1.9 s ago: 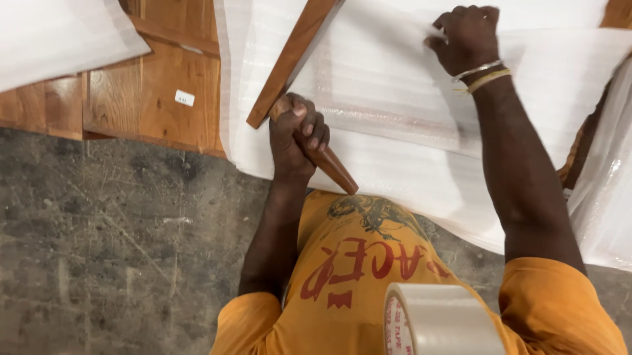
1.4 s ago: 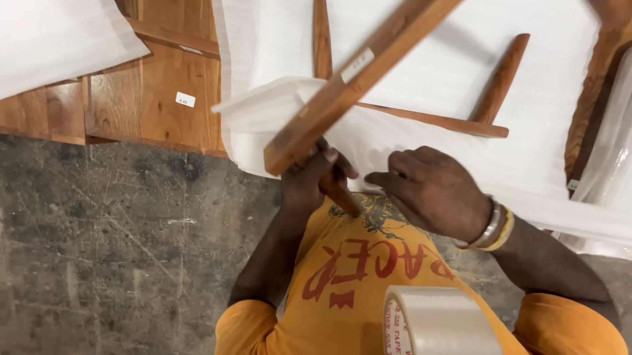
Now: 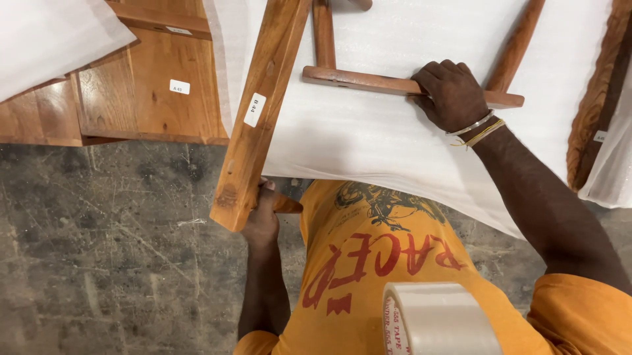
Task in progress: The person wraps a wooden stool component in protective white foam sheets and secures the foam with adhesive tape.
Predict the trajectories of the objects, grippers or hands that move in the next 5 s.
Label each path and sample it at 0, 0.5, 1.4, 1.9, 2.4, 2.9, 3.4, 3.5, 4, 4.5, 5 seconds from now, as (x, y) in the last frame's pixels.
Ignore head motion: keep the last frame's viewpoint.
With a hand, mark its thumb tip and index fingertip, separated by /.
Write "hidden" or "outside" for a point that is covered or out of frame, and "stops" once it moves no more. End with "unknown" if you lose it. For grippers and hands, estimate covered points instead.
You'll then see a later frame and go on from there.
wooden stool leg frame with label: (269, 69) (257, 68) outside (305, 17) outside (430, 6) outside outside outside outside (420, 0)
wooden stool leg frame: (410, 87) (404, 92) (427, 118) stops
small white foam sheet: hidden hidden hidden (423, 66) (455, 53) (455, 53) (455, 53) (455, 53) (455, 53) (443, 61) (433, 64)
left hand: (271, 187)/(260, 181) (254, 191)/(240, 184) (198, 58)/(165, 54) (335, 121)/(320, 110) (370, 98)/(369, 81) (352, 15)/(331, 32) (349, 7)/(327, 18) (346, 11)/(334, 31) (337, 11)/(317, 24) (338, 25)/outside (335, 32)/(304, 7)
right hand: (410, 100)/(418, 86) (405, 121)/(412, 85) unknown

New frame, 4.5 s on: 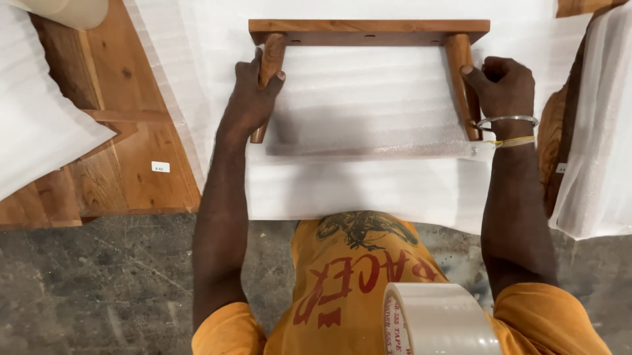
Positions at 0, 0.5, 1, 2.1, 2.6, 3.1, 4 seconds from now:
wooden stool leg frame with label: (368, 32) (369, 34) (376, 30) (357, 49) (352, 52) (367, 49) (375, 66)
small white foam sheet: (375, 97) (370, 99) (363, 100) (358, 110) (358, 110) (358, 110) hidden
large white foam sheet: (375, 10) (375, 10) (375, 10) (375, 10) outside (348, 27) (368, 96)
left hand: (284, 73)/(258, 53) (283, 79)/(255, 60) (285, 78)/(255, 57) (272, 99)/(246, 77) (269, 103)/(244, 80) (282, 98)/(256, 74) (328, 166)/(307, 146)
right hand: (464, 72)/(485, 70) (460, 79)/(475, 75) (464, 82)/(482, 79) outside outside unknown

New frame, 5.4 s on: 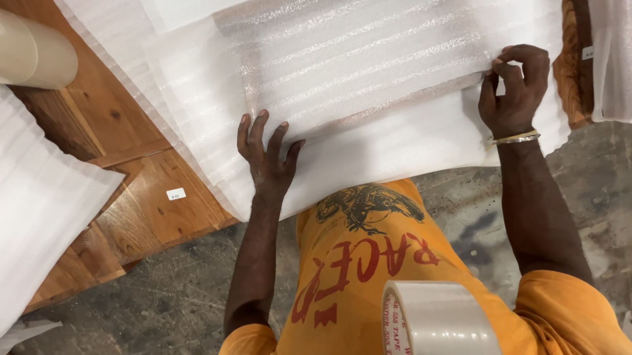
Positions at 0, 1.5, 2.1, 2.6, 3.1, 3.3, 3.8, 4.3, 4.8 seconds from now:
large white foam sheet: (360, 64) (346, 65) (357, 59) (348, 62) (337, 65) (339, 53) (352, 54) (350, 61) (347, 41)
roll of clear tape: (436, 320) (436, 320) (436, 320) (436, 320) (436, 320) (436, 320) (436, 320) (437, 283) (378, 96)
left hand: (303, 142)/(287, 127) (267, 136)/(270, 136) (261, 142)/(267, 136) (334, 136)/(320, 115) (437, 102)/(452, 80) (438, 96)/(452, 72) (344, 116)/(351, 97) (352, 119)/(352, 108) (348, 119)/(347, 107)
right hand: (499, 72)/(496, 68) (395, 106)/(408, 64) (476, 55)/(483, 31) (476, 59)/(469, 48) (460, 60)/(465, 63) (464, 60)/(468, 65) (467, 78)/(464, 73) (451, 181)/(449, 175) (390, 123)/(385, 111)

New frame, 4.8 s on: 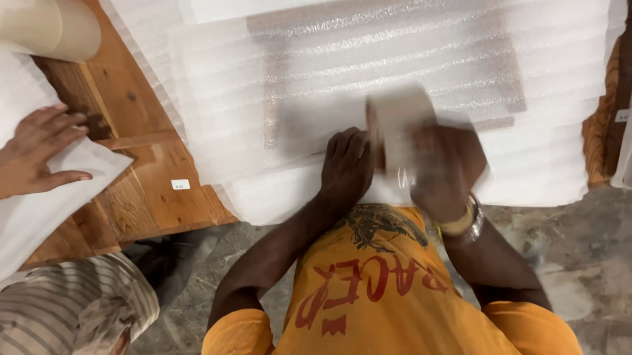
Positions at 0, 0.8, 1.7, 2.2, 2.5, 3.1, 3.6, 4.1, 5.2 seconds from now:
large white foam sheet: (385, 74) (401, 60) stops
roll of clear tape: (403, 128) (396, 111) (387, 109) (392, 168) (392, 162) (395, 155) (402, 168) (412, 174) (415, 180)
left hand: (374, 148)/(375, 137) (400, 37)/(390, 47) outside (393, 8)/outside (402, 118)/(396, 68) (369, 159)/(372, 136) (363, 152)/(374, 122) (408, 165)/(406, 147) (417, 145)/(416, 139)
right hand: (420, 163)/(415, 150) (402, 87)/(420, 61) (386, 99)/(394, 79) (386, 147)/(382, 138) (385, 143)/(381, 141) (392, 149)/(388, 139) (399, 143)/(398, 145) (394, 137)/(399, 144) (413, 145)/(406, 156)

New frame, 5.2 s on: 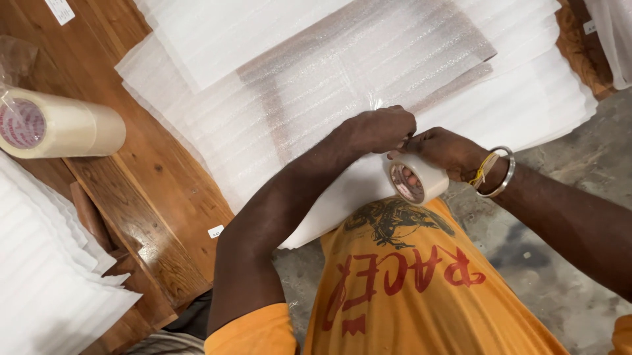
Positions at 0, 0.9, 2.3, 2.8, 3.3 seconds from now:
large white foam sheet: (360, 74) (360, 74) (360, 74) (281, 113) (283, 129)
roll of clear tape: (418, 177) (416, 175) hidden (327, 243) (327, 243)
left hand: (405, 144)/(403, 139) (393, 145)/(392, 147) (358, 145)/(363, 140) (251, 182)/(264, 173) (240, 163)/(255, 164)

